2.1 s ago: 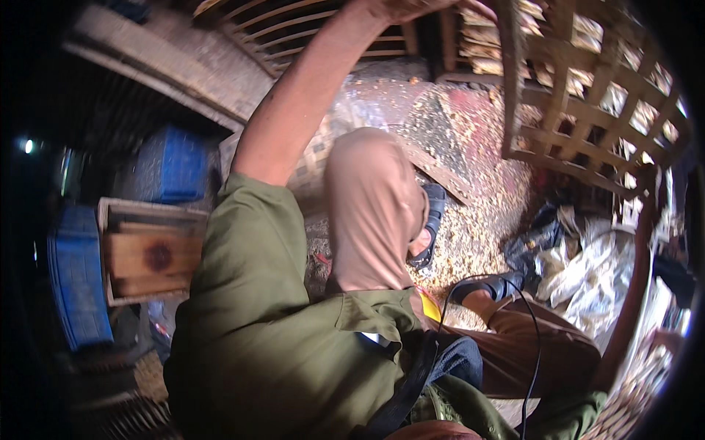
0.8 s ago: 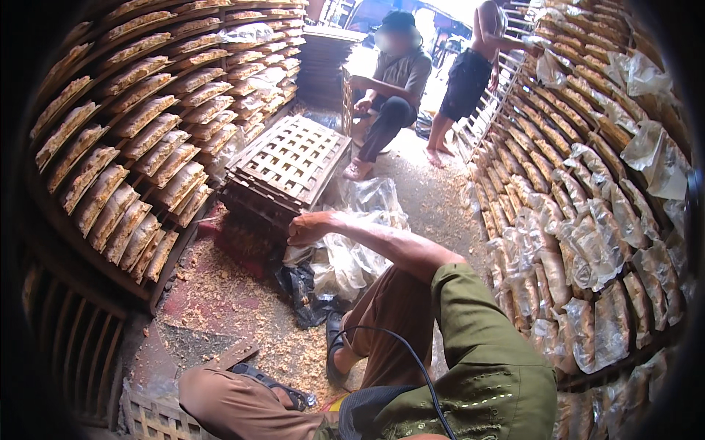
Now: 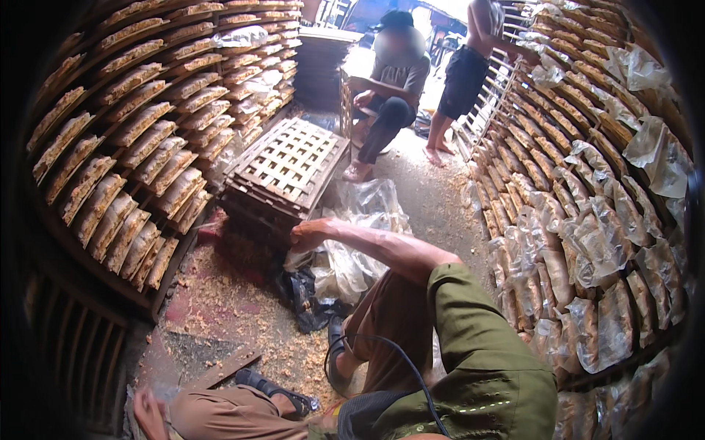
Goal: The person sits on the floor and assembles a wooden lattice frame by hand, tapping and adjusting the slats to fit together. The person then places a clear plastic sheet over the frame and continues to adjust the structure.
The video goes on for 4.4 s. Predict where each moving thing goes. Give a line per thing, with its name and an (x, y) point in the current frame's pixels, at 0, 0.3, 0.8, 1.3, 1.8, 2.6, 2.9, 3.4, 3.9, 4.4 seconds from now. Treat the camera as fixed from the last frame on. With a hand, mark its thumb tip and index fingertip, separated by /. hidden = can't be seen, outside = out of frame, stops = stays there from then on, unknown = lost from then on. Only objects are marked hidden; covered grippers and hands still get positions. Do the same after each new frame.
woven bamboo lattice tray: (290, 163) (290, 163) (283, 166) (279, 170) (326, 104) (171, 200) (170, 253) (208, 255) (212, 272) (231, 271)
left hand: (150, 390)/(149, 385) (207, 329)/(198, 320) (224, 342)/(215, 329) (222, 324)/(217, 311) (228, 296)/(223, 280) (190, 241)/(187, 238) (126, 254)/(138, 256) (162, 262)/(171, 261) (135, 255)/(153, 267) (156, 250)/(163, 246)
right hand: (297, 250)/(306, 246) (314, 248)/(316, 242) (294, 207)/(297, 195) (301, 167)/(310, 163) (349, 79)/(348, 85) (192, 114)/(173, 121) (238, 188)/(245, 165) (278, 184)/(274, 198) (272, 198)/(264, 204) (294, 175)/(286, 180)

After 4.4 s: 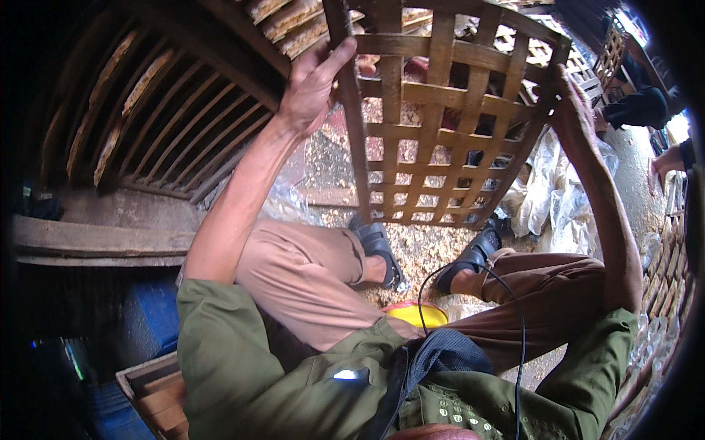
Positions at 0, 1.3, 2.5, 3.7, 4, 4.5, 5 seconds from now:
woven bamboo lattice tray: (446, 115) (463, 115) (419, 113) (463, 104) (439, 98) (432, 111) (460, 111)
left hand: (349, 43)/(362, 45) (345, 14)/(383, 45) (272, 15)/(303, 44) (250, 310)/(263, 300) (239, 123)/(253, 108) (327, 58)/(341, 73) (378, 113)/(376, 81)
right hand: (560, 69)/(545, 67) (436, 166)/(398, 102) (504, 58)/(536, 19) (557, 49)/(545, 54) (564, 43)/(551, 45) (533, 93)/(522, 91) (569, 72)/(550, 78)

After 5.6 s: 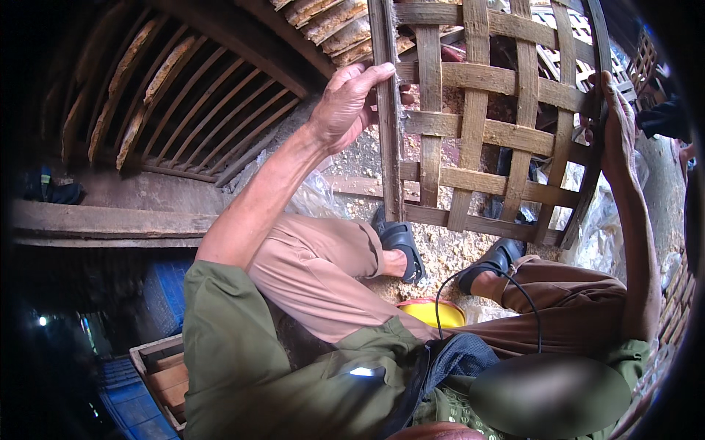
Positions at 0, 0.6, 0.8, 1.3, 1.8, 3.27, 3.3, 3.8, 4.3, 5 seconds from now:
woven bamboo lattice tray: (493, 110) (511, 112) (514, 108) (508, 107) (522, 97) (472, 40) (473, 36) (486, 46) (516, 42) (525, 37)
left hand: (396, 72)/(402, 76) (431, 121)/(429, 117) (430, 106)/(430, 100) (430, 136)/(423, 128) (441, 108)/(426, 95) (339, 35)/(351, 68) (337, 35)/(350, 67) (374, 40)/(385, 75) (371, 60)/(395, 98) (529, 94)/(508, 62)
right hand: (603, 75)/(588, 81) (622, 79)/(607, 84) (620, 78)/(606, 85) (618, 76)/(603, 84) (631, 83)/(616, 89) (591, 124)/(574, 114) (597, 109)/(579, 111) (519, 175)/(504, 115) (619, 75)/(597, 71) (557, 97)/(564, 90)

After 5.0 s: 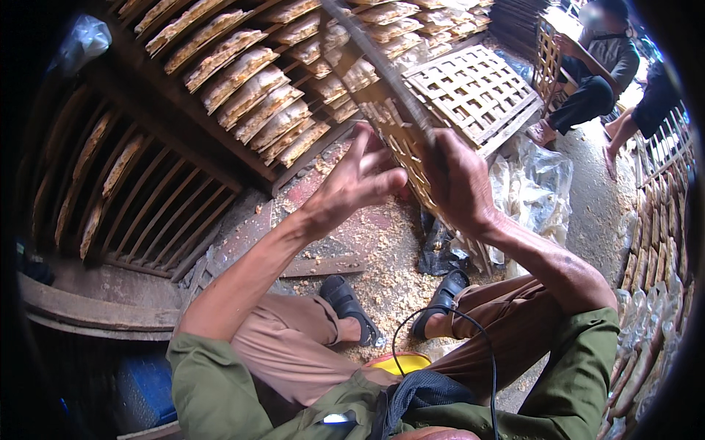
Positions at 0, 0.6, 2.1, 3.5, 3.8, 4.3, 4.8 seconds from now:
woven bamboo lattice tray: (391, 115) (384, 165) (406, 186) (408, 187) (412, 194) (417, 185) (402, 181)
left hand: (394, 168)/(384, 141) (316, 145)/(335, 149) (353, 162)/(361, 185) (358, 166)/(365, 185) (376, 173)/(380, 189) (341, 151)/(357, 177) (338, 152)/(353, 177)
right hand: (426, 156)/(431, 147) (390, 226)/(370, 176) (403, 177)/(395, 115) (416, 152)/(417, 125) (413, 143)/(424, 123) (393, 189)/(372, 156) (390, 195)/(369, 152)

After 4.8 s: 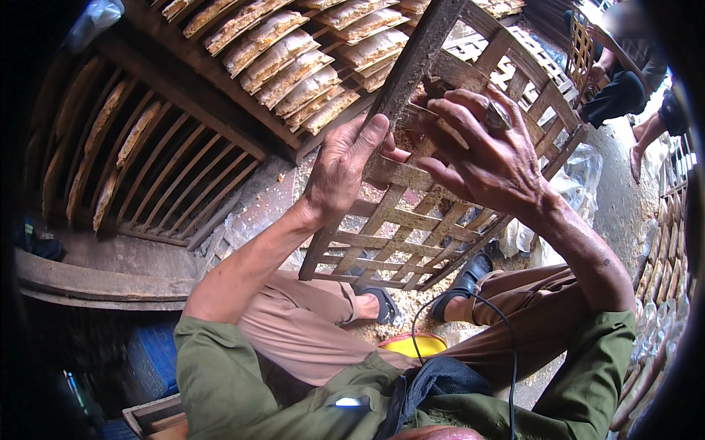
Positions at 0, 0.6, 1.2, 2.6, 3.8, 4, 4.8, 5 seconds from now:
woven bamboo lattice tray: (446, 154) (448, 159) (429, 145) (400, 145) (411, 140) (406, 137) (416, 111) (404, 127)
left hand: (379, 116)/(392, 145) (382, 118)/(394, 150) (317, 91)/(350, 113) (281, 81)/(318, 99) (288, 76)/(322, 91) (275, 80)/(309, 92) (283, 77)/(319, 91) (277, 70)/(316, 85)
right hand: (430, 169)/(412, 119) (451, 139)/(436, 98) (437, 197)/(403, 136) (423, 216)/(383, 170) (397, 250)/(359, 218) (402, 227)/(399, 218) (370, 216)/(366, 217) (392, 169)/(386, 180)

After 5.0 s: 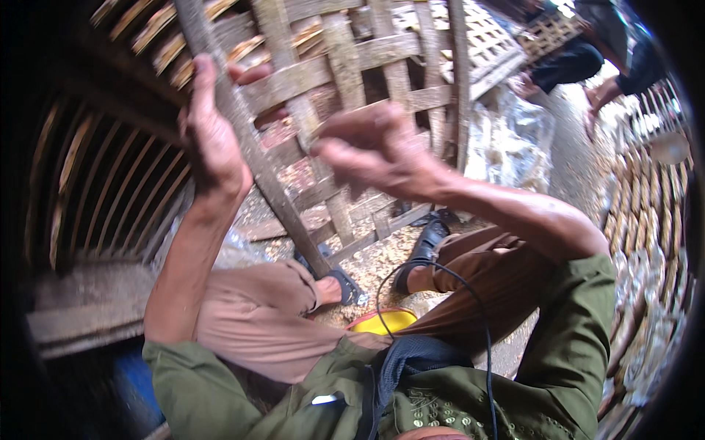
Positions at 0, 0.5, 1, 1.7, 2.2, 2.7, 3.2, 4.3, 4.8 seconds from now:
woven bamboo lattice tray: (336, 99) (285, 116) (270, 111) (252, 58) (239, 22) (247, 29) (145, 203) (199, 164) (248, 117)
left hand: (194, 58)/(238, 68) (142, 92)/(178, 88) (129, 109)/(156, 104) (102, 126)/(125, 110) (85, 153)/(104, 126) (168, 161)/(167, 124) (145, 266)/(133, 253) (211, 229)/(204, 218) (223, 170)/(221, 160)
right hand: (327, 146)/(322, 159) (379, 175)/(365, 105) (414, 99)/(411, 90) (418, 124)/(417, 129) (435, 70)/(431, 79) (457, 41)/(446, 42) (443, 114)/(435, 100) (441, 142)/(438, 128) (466, 120)/(466, 104)

